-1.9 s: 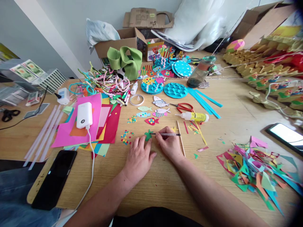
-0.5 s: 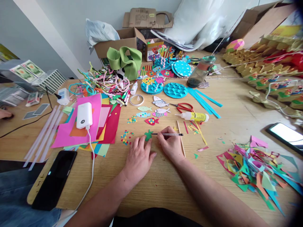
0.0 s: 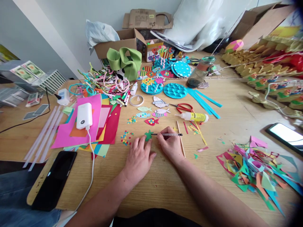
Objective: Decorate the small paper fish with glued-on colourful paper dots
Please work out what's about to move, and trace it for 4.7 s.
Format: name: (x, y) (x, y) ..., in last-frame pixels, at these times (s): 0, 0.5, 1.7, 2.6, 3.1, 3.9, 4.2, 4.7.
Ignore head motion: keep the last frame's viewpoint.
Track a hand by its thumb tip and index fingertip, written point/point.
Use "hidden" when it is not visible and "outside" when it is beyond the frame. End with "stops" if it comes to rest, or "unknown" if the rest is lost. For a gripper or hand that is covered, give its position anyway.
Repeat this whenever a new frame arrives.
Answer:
left hand: (154, 153)/(151, 140) (153, 151)/(152, 140) (151, 145)/(149, 140) (153, 148)/(154, 139) stops
right hand: (158, 133)/(161, 137) (160, 133)/(162, 135) (162, 131)/(165, 130) (159, 132)/(161, 132) (158, 132)/(160, 134) stops

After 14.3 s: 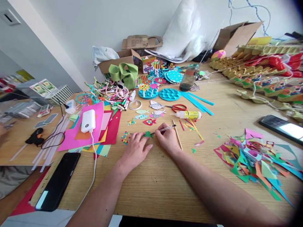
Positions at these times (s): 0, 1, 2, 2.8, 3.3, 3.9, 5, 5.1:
pen: (164, 129) (164, 129) (165, 129) (165, 129) (164, 131) (168, 128) (158, 132) (158, 132)
left hand: (151, 144)/(150, 139) (151, 144)/(151, 139) (151, 145)/(151, 139) (151, 144)/(150, 139) (138, 141)/(146, 137) (139, 141)/(145, 137) (142, 143)/(148, 139) (142, 144)/(148, 140)
right hand: (157, 131)/(158, 133) (157, 131)/(158, 133) (158, 131)/(159, 133) (158, 131)/(159, 133) (154, 130)/(156, 132) (158, 125)/(160, 127) (155, 132)/(151, 129) (155, 132)/(151, 130)

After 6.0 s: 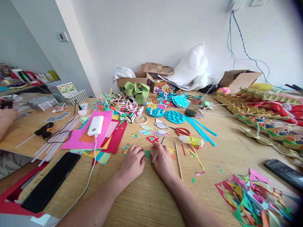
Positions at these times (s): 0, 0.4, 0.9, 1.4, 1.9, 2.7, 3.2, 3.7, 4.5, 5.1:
pen: (158, 151) (155, 152) (161, 151) (164, 149) (161, 149) (154, 155) (152, 156) (152, 156) (151, 157) (157, 153)
left hand: (142, 157)/(147, 157) (141, 155)/(146, 153) (146, 158)/(148, 152) (147, 160)/(149, 159) (146, 160)/(148, 158) (147, 159)/(149, 160) (144, 157)/(147, 154) (141, 156)/(147, 149) (141, 155)/(146, 146) (144, 153)/(147, 146)
right hand: (153, 152)/(152, 146) (151, 156)/(148, 150) (156, 150)/(155, 145) (160, 147)/(158, 144) (156, 157)/(155, 146) (153, 158)/(149, 155) (150, 159)/(146, 156) (150, 159)/(146, 152) (148, 158)/(144, 153) (150, 154)/(150, 148)

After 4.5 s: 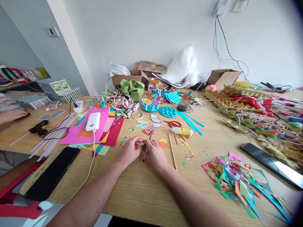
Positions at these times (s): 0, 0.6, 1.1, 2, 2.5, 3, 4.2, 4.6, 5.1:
pen: (148, 146) (153, 142) (153, 141) (159, 126) (162, 119) (168, 148) stops
green paper fish: (143, 146) (143, 145) (143, 144) (148, 114) stops
orange paper fish: (164, 145) (164, 145) (164, 145) (164, 145) (164, 145) (161, 144) (157, 149) (156, 148) (153, 146)
left hand: (138, 146)/(143, 138) (141, 143)/(143, 137) (141, 141)/(142, 136) (135, 144)/(144, 137) (137, 144)/(144, 140) (143, 149)/(151, 146) (154, 159)/(156, 150) (154, 160)/(156, 151) (152, 155)/(152, 148)
right hand: (145, 148)/(141, 144) (146, 144)/(146, 138) (146, 142)/(147, 138) (151, 114)/(149, 111) (157, 119)/(155, 117) (168, 149)/(162, 149) (168, 149)/(162, 146) (166, 150)/(161, 147) (162, 149)/(158, 145)

